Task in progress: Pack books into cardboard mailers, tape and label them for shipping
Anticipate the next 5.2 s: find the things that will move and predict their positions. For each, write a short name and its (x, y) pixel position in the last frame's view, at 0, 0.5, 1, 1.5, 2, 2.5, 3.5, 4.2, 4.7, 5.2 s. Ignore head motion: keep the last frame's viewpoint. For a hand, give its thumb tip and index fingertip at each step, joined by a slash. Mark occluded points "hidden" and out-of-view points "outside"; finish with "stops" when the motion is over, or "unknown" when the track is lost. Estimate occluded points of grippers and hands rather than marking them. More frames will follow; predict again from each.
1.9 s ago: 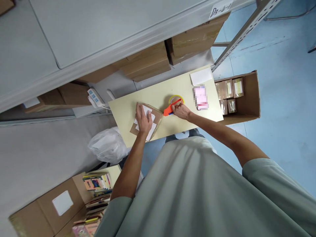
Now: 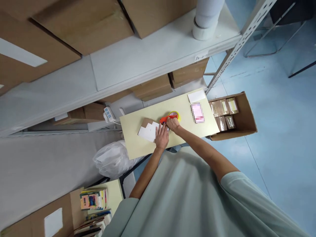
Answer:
orange and blue tape dispenser: (170, 118) (175, 103) (140, 49) (145, 54) stops
small taped cardboard mailer: (152, 130) (145, 139) (145, 139) (145, 139) (154, 132) (158, 130) (168, 128) (166, 127) (163, 126) (160, 125)
left hand: (168, 131)/(168, 125) (165, 117)/(167, 107) (127, 72)/(124, 52) (137, 111)/(134, 103) (146, 117)/(143, 118) (145, 122)/(147, 123) (161, 130)/(159, 133) (156, 130)/(158, 130) (153, 139)/(154, 134) (146, 135)/(148, 132)
right hand: (169, 123)/(169, 122) (170, 108)/(178, 103) (140, 60)/(143, 53) (148, 82)/(152, 73) (172, 126)/(170, 130) (176, 126)/(174, 125) (175, 124)/(182, 118) (177, 124)/(180, 128) (176, 133)/(175, 130) (182, 130)/(183, 127)

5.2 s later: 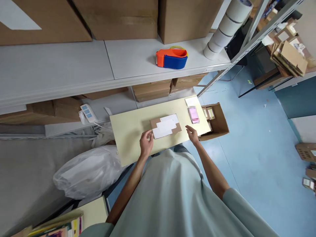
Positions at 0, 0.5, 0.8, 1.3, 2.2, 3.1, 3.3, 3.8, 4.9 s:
white shipping label: (191, 101) (191, 101) (191, 101) (191, 101) (191, 99) (203, 95) (202, 95) (206, 101) (212, 105)
left hand: (152, 134)/(152, 131) (180, 117)/(181, 117) (184, 111)/(183, 108) (186, 107)/(185, 104) (189, 101)/(187, 101) (195, 102)/(195, 97) (195, 104)/(195, 98) (196, 105)/(194, 100) (209, 113)/(208, 117)
right hand: (186, 128)/(185, 126) (199, 111)/(196, 113) (201, 104)/(198, 106) (195, 103)/(194, 100) (192, 105)/(190, 101) (206, 93)/(204, 94) (207, 93)/(205, 96) (211, 99)/(209, 104) (218, 101)/(217, 108)

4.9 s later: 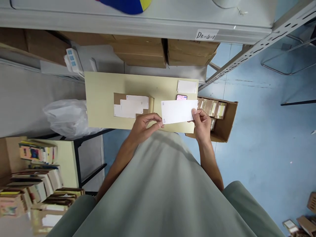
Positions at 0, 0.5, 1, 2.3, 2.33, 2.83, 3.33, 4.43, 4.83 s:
white shipping label: (179, 111) (175, 115) (159, 121) (84, 121) (77, 121) (55, 119) (55, 129) (112, 126) (119, 122)
white label backing paper: hidden hidden hidden hidden hidden (60, 111) outside hidden hidden
left hand: (163, 122)/(162, 126) (163, 126)/(162, 130) (161, 128)/(160, 132) (62, 118)/(78, 111) (59, 120)/(78, 111) (44, 108)/(57, 112) outside/(12, 82) (99, 126)/(107, 126) (101, 122)/(107, 123)
right hand: (194, 109)/(192, 118) (186, 112)/(186, 119) (163, 131)/(163, 131) (72, 126)/(92, 130) (63, 127)/(85, 130) (45, 132)/(64, 136) (42, 137)/(62, 140) (100, 138)/(108, 135) (132, 126)/(138, 127)

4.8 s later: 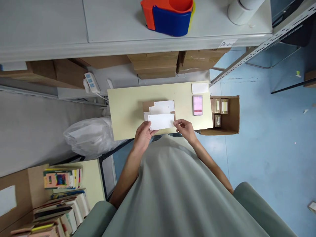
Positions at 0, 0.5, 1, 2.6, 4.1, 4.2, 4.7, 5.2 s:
white shipping label: (161, 121) (160, 122) (160, 120) (160, 112) (155, 114) (155, 114) (159, 112) (159, 111)
right hand: (173, 122)/(174, 124) (171, 122)/(173, 126) (170, 118)/(173, 123) (167, 106)/(167, 110) (149, 109)/(155, 114) (150, 109)/(155, 114) (169, 109)/(170, 114) (151, 114)/(152, 120)

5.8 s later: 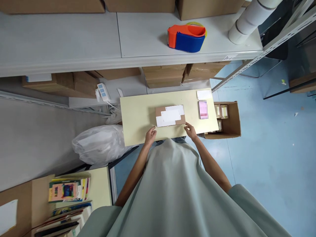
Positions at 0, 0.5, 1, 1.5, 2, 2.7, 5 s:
small taped cardboard mailer: (170, 116) (179, 118) (182, 119) (185, 124) (196, 144) (236, 158) (212, 122)
white shipping label: (170, 116) (175, 116) (180, 116) (185, 116) (196, 134) (237, 150) hidden
left hand: (158, 130)/(157, 127) (164, 125)/(161, 119) (172, 126)/(166, 121) (172, 131)/(168, 129) (180, 151)/(175, 147) (220, 162)/(218, 157) (211, 128)/(209, 125)
right hand: (184, 125)/(184, 122) (194, 120)/(192, 116) (197, 122)/(193, 118) (202, 129)/(195, 125) (217, 151)/(209, 142) (252, 165)/(244, 162) (211, 127)/(210, 129)

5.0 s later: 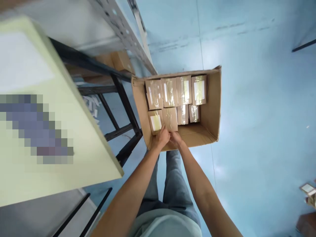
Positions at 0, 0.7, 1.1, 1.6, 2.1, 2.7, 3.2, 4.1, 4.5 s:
small taped cardboard mailer: (170, 120) (165, 128) (165, 128) hidden hidden hidden hidden hidden hidden
left hand: (168, 132)/(168, 124) (163, 185)/(167, 168) outside unknown
right hand: (168, 129)/(167, 131) (179, 173)/(174, 170) outside unknown

